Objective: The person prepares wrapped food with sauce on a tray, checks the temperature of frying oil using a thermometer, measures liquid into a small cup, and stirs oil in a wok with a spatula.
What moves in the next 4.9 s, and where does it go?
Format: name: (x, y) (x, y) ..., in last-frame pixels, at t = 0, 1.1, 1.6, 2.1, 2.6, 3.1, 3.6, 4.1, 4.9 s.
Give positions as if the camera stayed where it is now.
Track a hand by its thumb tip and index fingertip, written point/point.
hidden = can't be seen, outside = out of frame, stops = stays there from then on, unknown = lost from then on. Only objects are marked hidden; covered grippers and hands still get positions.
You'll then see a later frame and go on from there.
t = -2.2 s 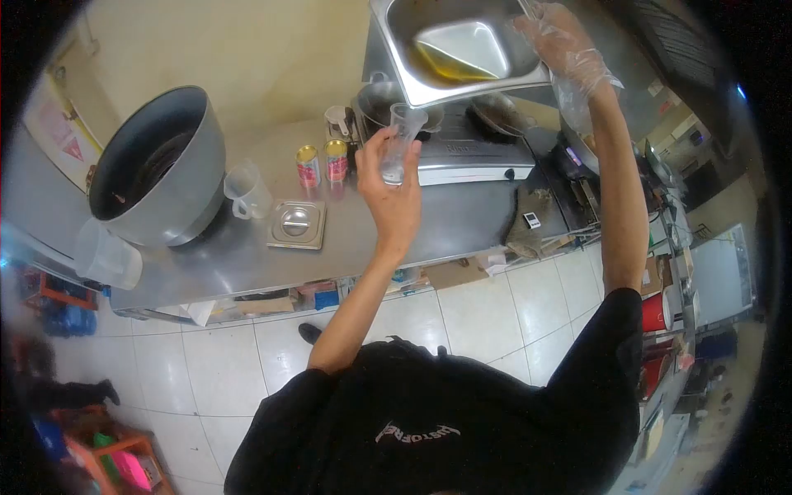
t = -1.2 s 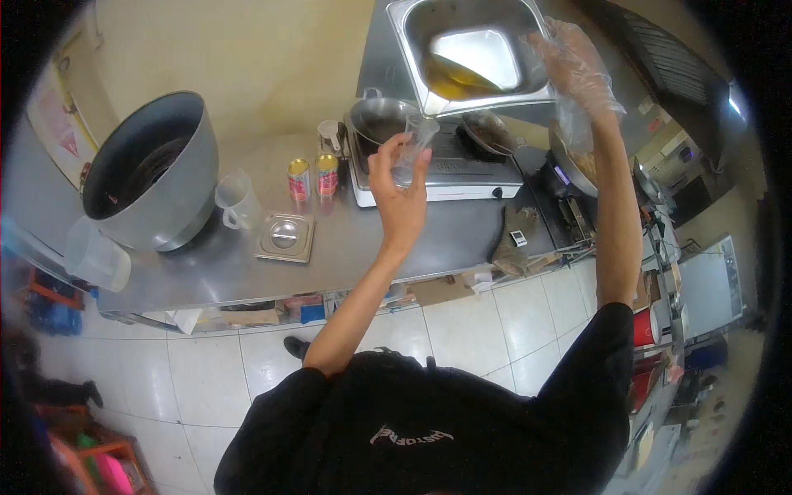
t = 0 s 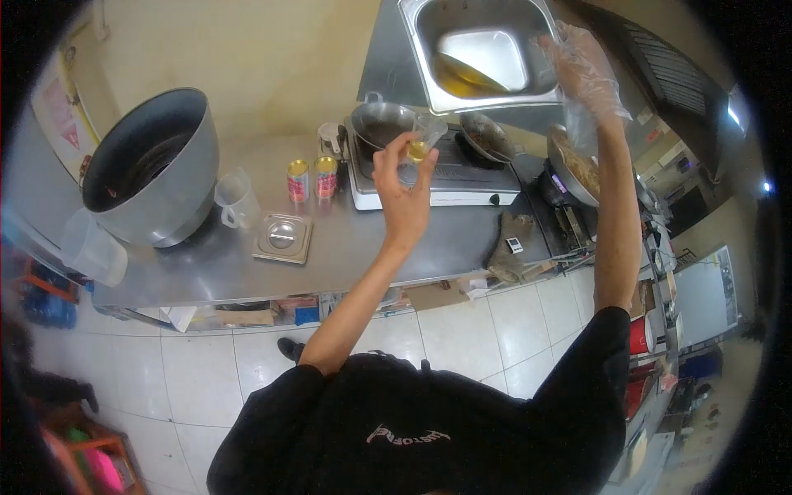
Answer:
square steel oil container: (480, 52) (482, 49) (462, 51) (426, 33) (394, 9) (371, 1) (373, 10) (398, 144) (446, 187)
small clear measuring cup: (423, 139) (426, 135) (417, 127) (395, 109) (370, 88) (353, 83) (346, 88) (310, 100) (497, 140)
left hand: (436, 152)/(415, 135) (437, 148)/(416, 131) (427, 139)/(407, 123) (404, 120)/(386, 107) (377, 96)/(363, 86) (358, 91)/(348, 82) (349, 95)/(342, 85) (313, 109)/(307, 100) (509, 153)/(495, 139)
right hand: (540, 36)/(550, 41) (541, 32)/(550, 36) (520, 41)/(530, 41) (495, 28)/(504, 30) (472, 10)/(484, 12) (458, 5)/(471, 8) (463, 13)/(478, 16) (445, 165)/(453, 177) (397, 258)/(393, 258)

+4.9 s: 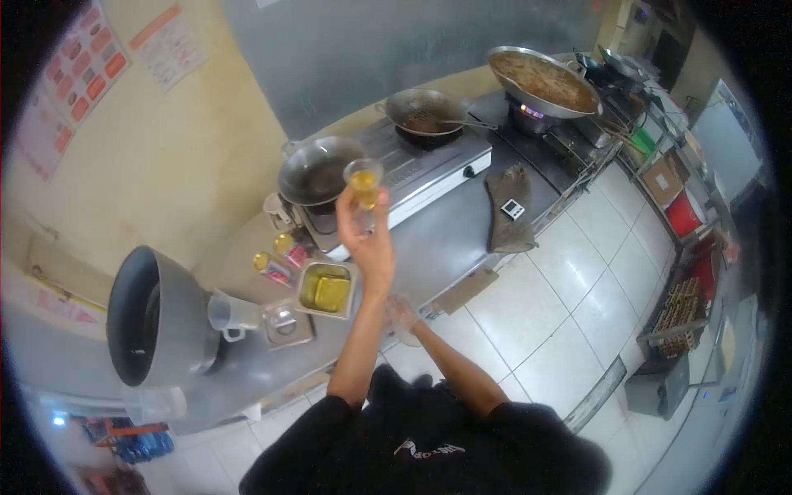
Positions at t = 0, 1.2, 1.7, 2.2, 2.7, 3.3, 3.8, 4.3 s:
small clear measuring cup: (364, 183) (674, 102) (630, 66) (598, 57) (602, 68) (611, 79) (621, 74) (662, 154)
left hand: (386, 192)/(364, 180) (679, 107)/(673, 103) (634, 69)/(629, 66) (601, 59)/(598, 57) (602, 66)/(598, 65) (609, 76)/(607, 75) (621, 74)/(619, 73) (660, 148)/(657, 152)
right hand: (385, 300)/(384, 299) (650, 296)/(643, 300) (695, 232)/(689, 235) (683, 189)/(679, 193) (662, 139)/(662, 144) (649, 128)/(650, 134) (647, 123)/(648, 129) (658, 143)/(655, 146)

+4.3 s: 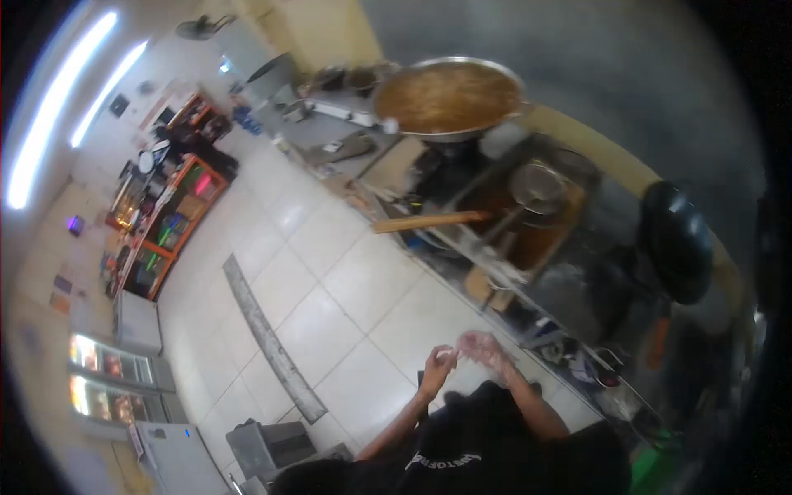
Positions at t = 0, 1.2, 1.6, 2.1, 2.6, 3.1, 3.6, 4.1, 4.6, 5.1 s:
small clear measuring cup: (445, 356) hidden (221, 187) (215, 125) (242, 65) hidden hidden hidden hidden hidden
left hand: (457, 349)/(454, 346) (235, 235)/(238, 241) (222, 181)/(224, 185) (215, 124)/(216, 125) (242, 63)/(245, 62) (272, 28)/(270, 23) (232, 96)/(235, 98) (211, 121)/(213, 124) (188, 146)/(190, 146) (170, 190)/(172, 192)
right hand: (465, 339)/(464, 336) (294, 127)/(299, 125) (308, 128)/(312, 128) (256, 120)/(257, 125) (257, 108)/(261, 112) (261, 117)/(264, 119) (226, 132)/(226, 134) (223, 140)/(224, 141) (185, 149)/(183, 157) (179, 225)/(181, 229)

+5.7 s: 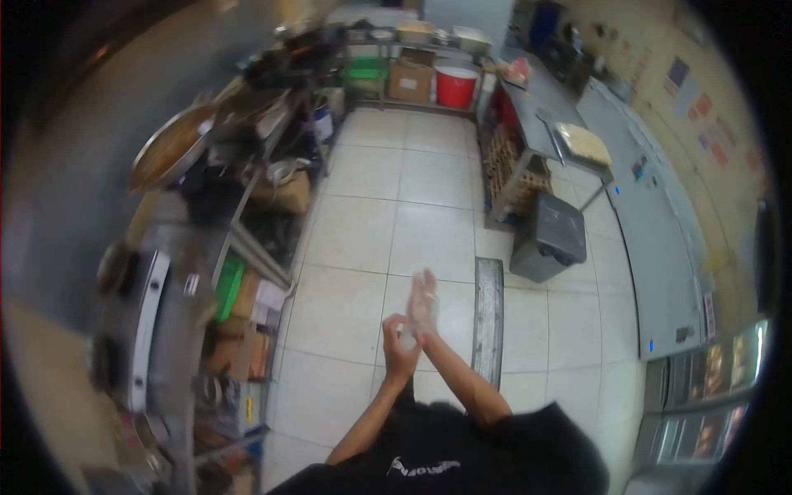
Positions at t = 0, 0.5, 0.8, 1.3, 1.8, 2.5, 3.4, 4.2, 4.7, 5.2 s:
black wok with wooden handle: hidden (253, 65) (253, 65) (253, 65) (253, 65) (257, 67) (263, 66) (256, 77) (256, 84) (264, 69)
long metal spatula: (552, 136) (552, 136) (552, 136) (549, 128) (504, 92) (314, 22) (277, 37) (268, 44) (273, 42) (276, 43)
left hand: (426, 333)/(406, 316) (397, 161)/(394, 160) (372, 127)/(367, 126) (360, 86)/(357, 85) (376, 66)/(374, 66) (310, 38)/(310, 41) (297, 39)/(300, 40) (264, 62)/(267, 65) (252, 77)/(253, 81) (278, 52)/(281, 55)
right hand: (420, 287)/(431, 272) (435, 147)/(427, 142) (530, 138)/(525, 142) (532, 114)/(541, 116) (483, 80)/(488, 82) (336, 9)/(333, 9) (285, 22)/(281, 24) (284, 30)/(280, 31) stops

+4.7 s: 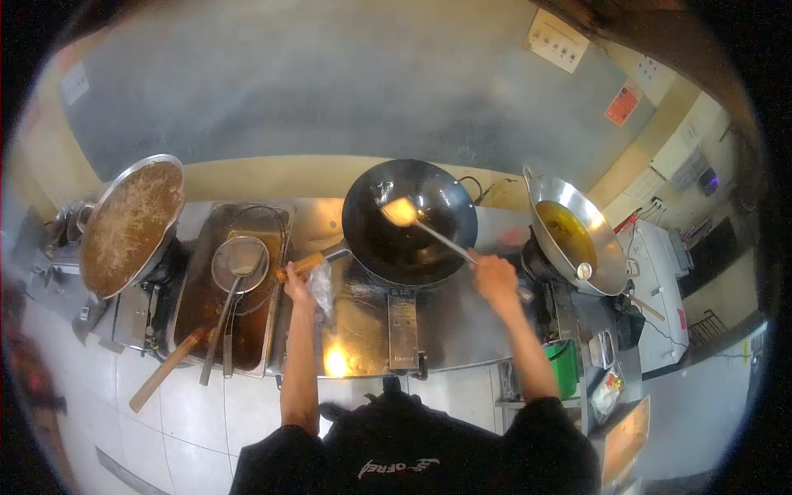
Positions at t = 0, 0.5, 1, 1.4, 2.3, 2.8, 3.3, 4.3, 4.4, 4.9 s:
black wok with wooden handle: (410, 223) (412, 235) (408, 237) (406, 247) (406, 231) (393, 229) (408, 240) (378, 235) (379, 234) (387, 228)
long metal spatula: (443, 239) (451, 245) (453, 237) (468, 247) (470, 241) (472, 222) (487, 238) (432, 244) (435, 254) (479, 249)
left hand: (290, 260)/(296, 261) (327, 316)/(333, 322) (397, 330)/(407, 333) (491, 313)/(501, 325) (324, 318)/(338, 325) (279, 262)/(284, 263) (425, 315)/(442, 316) (467, 312)/(465, 313) (462, 310)/(461, 311) (430, 327)/(428, 331)
right hand: (476, 266)/(476, 251) (476, 260)/(471, 245) (483, 254)/(476, 240) (496, 253)/(494, 246) (512, 247)/(503, 235) (501, 227)/(488, 216) (515, 239)/(512, 232) (448, 266)/(451, 267) (454, 269)/(456, 270) (504, 260)/(504, 258)

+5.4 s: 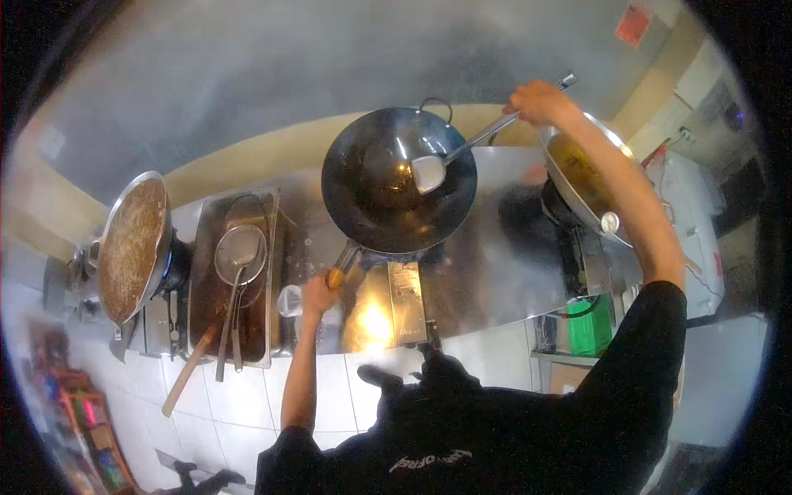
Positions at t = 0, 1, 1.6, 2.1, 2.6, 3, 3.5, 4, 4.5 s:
small clear measuring cup: (291, 301) (277, 278) (279, 275) (280, 277) (281, 281) (282, 284) (298, 315) (301, 319) (289, 300)
long metal spatula: (480, 139) (407, 132) (427, 140) (434, 143) (445, 170) (438, 168) (473, 148) (407, 142) (392, 156)
left hand: (342, 281)/(335, 272) (327, 258)/(312, 261) (325, 258)/(314, 257) (326, 259)/(316, 259) (327, 263)/(316, 262) (327, 263)/(315, 265) (345, 289)/(331, 289) (347, 290)/(334, 291) (335, 279)/(327, 279)
right hand: (521, 110)/(509, 108) (435, 90)/(422, 90) (466, 108)/(452, 104) (474, 121)/(469, 118) (493, 169)/(489, 159) (483, 175)/(482, 167) (513, 116)/(507, 108) (428, 79)/(416, 83) (388, 95)/(390, 92)

